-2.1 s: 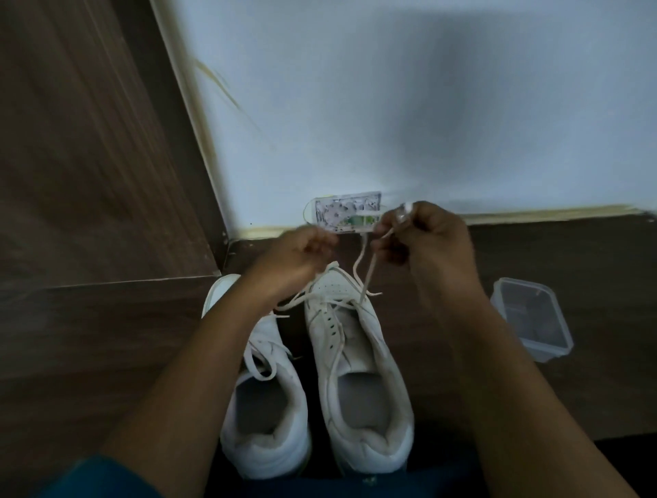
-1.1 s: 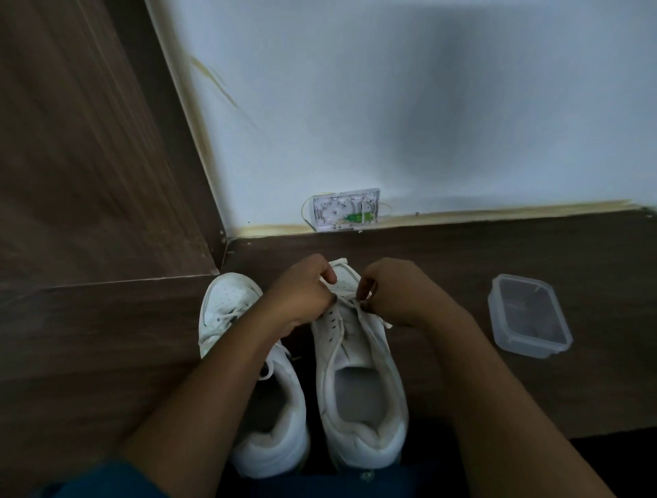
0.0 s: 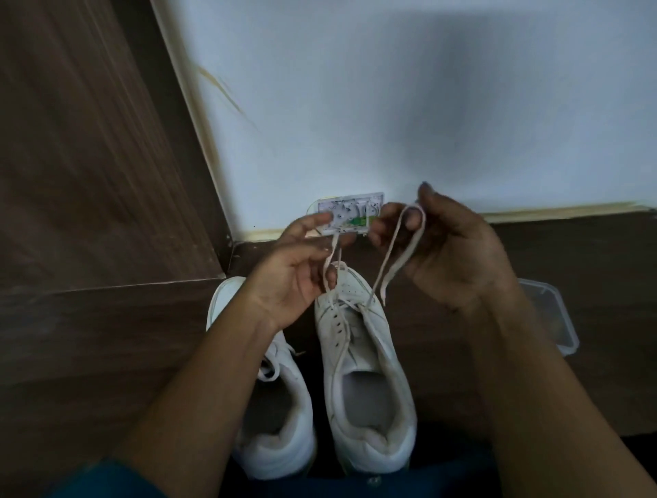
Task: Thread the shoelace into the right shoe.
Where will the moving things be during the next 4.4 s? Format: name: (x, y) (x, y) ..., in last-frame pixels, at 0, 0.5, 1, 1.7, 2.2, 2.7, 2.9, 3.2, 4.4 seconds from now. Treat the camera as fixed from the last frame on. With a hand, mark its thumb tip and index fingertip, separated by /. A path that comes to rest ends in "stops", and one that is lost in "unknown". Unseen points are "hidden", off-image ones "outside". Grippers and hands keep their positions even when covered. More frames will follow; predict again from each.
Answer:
white shoelace: (382, 269) (392, 292) (323, 294) (307, 308) (335, 286) (337, 287) (340, 286) (339, 286) (346, 284)
left hand: (337, 260)/(339, 221) (256, 251)/(261, 221) (309, 260)/(318, 273) (341, 288)/(353, 248) (326, 337)/(323, 322) (317, 313)/(329, 313) (332, 320)/(325, 314) (325, 313)/(332, 310) (330, 305)/(334, 314)
right hand: (417, 188)/(413, 218) (394, 216)/(379, 191) (343, 270)/(336, 266) (321, 310)/(325, 283) (331, 326)/(340, 322) (338, 331)/(344, 326) (342, 333)/(342, 331) (349, 320)/(356, 320) (349, 326)/(333, 323)

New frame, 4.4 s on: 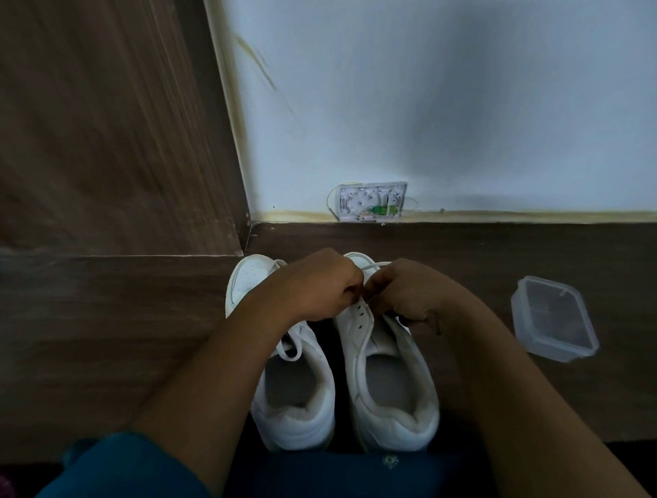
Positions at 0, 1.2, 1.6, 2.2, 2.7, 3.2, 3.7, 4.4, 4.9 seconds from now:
white shoelace: (370, 269) (392, 267) (396, 308) (379, 299) (362, 266) (381, 214) (390, 275) (384, 276) (379, 271)
left hand: (353, 289)/(355, 298) (350, 301)/(357, 286) (331, 292)/(347, 290) (367, 258)/(362, 279) (367, 196)/(384, 175) (365, 236)/(368, 221) (375, 284)/(383, 275) (374, 307)/(374, 298) (372, 298)/(374, 295)
right hand: (371, 311)/(354, 307) (436, 185)/(445, 207) (414, 302)/(430, 319) (359, 278)/(357, 271) (352, 259)/(350, 256) (424, 227)/(419, 216) (400, 255)/(399, 262) (394, 292)/(399, 282) (391, 296)/(383, 281)

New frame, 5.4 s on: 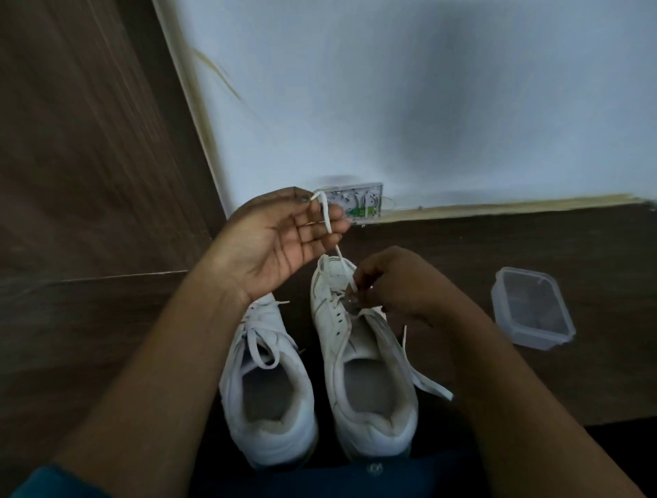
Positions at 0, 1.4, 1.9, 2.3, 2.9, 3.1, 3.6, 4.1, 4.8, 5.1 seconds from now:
white shoelace: (344, 265) (348, 281) (381, 283) (377, 308) (345, 243) (313, 313) (322, 304) (355, 299) (364, 287) (365, 287)
left hand: (317, 203)/(322, 205) (358, 291)/(356, 287) (347, 296)/(356, 293) (364, 320)/(363, 324) (327, 245)/(330, 260) (388, 252)/(376, 271) (332, 264)/(333, 257) (344, 290)/(358, 298) (350, 307)/(358, 301) (364, 312)/(362, 302)
right hand: (354, 301)/(344, 294) (341, 272)/(344, 286) (399, 237)/(400, 257) (376, 291)/(395, 300) (366, 244)/(368, 260) (333, 286)/(338, 306) (359, 285)/(356, 294) (362, 312)/(368, 315) (360, 320)/(369, 304) (381, 310)/(374, 297)

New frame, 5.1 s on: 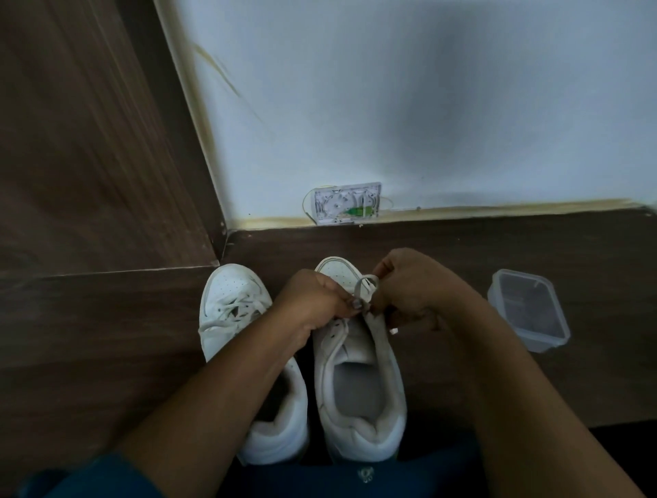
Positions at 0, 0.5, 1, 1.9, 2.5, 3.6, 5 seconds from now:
white shoelace: (361, 287) (363, 285) (354, 286) (362, 254) (386, 301) (368, 305) (389, 328)
left hand: (360, 313)/(358, 302) (361, 314)/(360, 307) (359, 305)/(354, 304) (356, 185)/(382, 210) (332, 285)/(335, 276) (343, 277)/(346, 279) (325, 319)/(325, 320)
right hand: (377, 311)/(370, 298) (376, 310)/(373, 289) (373, 304)/(362, 291) (357, 278)/(352, 288) (454, 291)/(466, 297) (354, 273)/(364, 285) (344, 303)/(347, 308)

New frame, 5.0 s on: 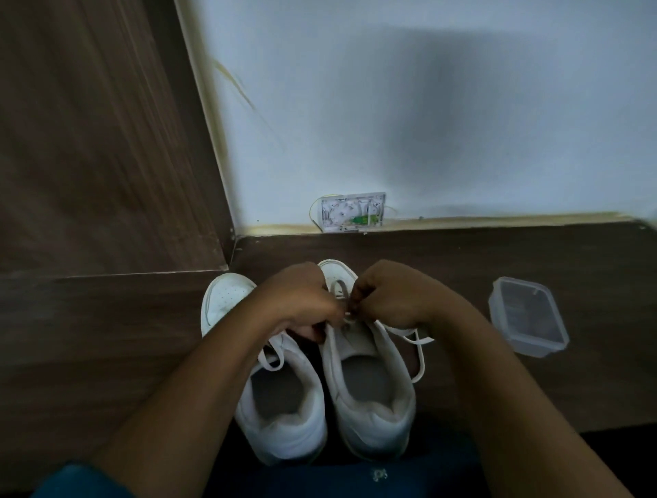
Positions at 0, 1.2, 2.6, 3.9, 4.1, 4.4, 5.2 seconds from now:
white shoelace: (395, 330) (340, 281) (357, 302) (356, 286) (346, 258) (344, 270) (334, 290)
left hand: (334, 320)/(334, 322) (335, 275)/(348, 272) (322, 293)/(329, 305) (333, 238)/(335, 221) (337, 258)/(329, 231) (347, 296)/(350, 296) (331, 309)/(333, 294)
right hand: (352, 306)/(354, 311) (346, 214)/(342, 224) (373, 299)/(378, 305) (363, 307)/(366, 324) (343, 256)/(339, 269) (339, 265)/(337, 252) (358, 333)/(348, 322)

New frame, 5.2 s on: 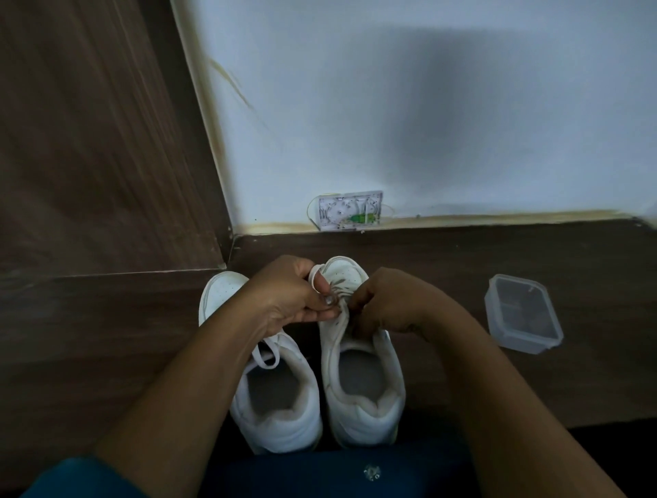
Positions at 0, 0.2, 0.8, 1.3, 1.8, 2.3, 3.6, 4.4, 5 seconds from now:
white shoelace: (331, 287) (329, 288) (330, 289) (334, 285) (378, 274) (352, 309) (365, 330) (364, 331) (365, 320)
left hand: (328, 306)/(329, 292) (328, 304)/(330, 288) (329, 304)/(330, 294) (342, 309)/(346, 291) (355, 301)/(362, 307) (320, 289)/(347, 273) (334, 311)/(347, 300) (338, 329)/(352, 306) (313, 240)/(326, 210)
right hand: (355, 330)/(345, 319) (352, 325)/(342, 317) (358, 302)/(342, 298) (355, 307)/(344, 307) (441, 202)/(432, 210) (370, 348)/(379, 350) (355, 317)/(358, 311) (347, 307)/(351, 311) (344, 266)/(338, 269)

